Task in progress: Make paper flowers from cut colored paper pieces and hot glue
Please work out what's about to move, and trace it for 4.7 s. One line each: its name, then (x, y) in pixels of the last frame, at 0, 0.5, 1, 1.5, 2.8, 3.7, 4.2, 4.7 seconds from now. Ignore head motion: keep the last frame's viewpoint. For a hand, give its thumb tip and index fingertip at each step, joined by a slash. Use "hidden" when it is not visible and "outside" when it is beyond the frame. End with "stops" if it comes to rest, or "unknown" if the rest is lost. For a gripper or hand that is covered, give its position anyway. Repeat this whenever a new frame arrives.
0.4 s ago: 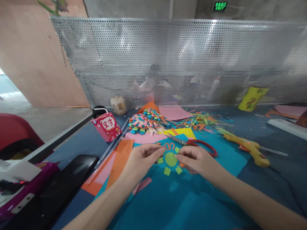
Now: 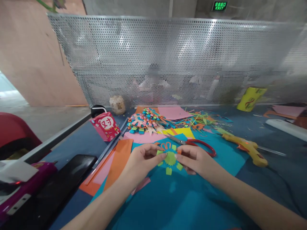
blue and green paper flower with orange loops: (170, 158) (170, 159) (169, 161) (169, 161) (168, 150) (174, 145) (168, 151) (168, 156)
left hand: (169, 156)/(164, 153) (167, 155)/(165, 152) (162, 145)/(159, 136) (157, 142)/(152, 132) (162, 147)/(159, 149) (169, 156)/(166, 154) (155, 143)/(152, 136) (149, 139)/(150, 138)
right hand: (172, 157)/(179, 160) (172, 159)/(182, 162) (172, 162)/(181, 164) (171, 163)/(180, 166) (174, 152)/(177, 154) (175, 151)/(180, 149) (175, 150)/(177, 145) (183, 142)/(177, 138)

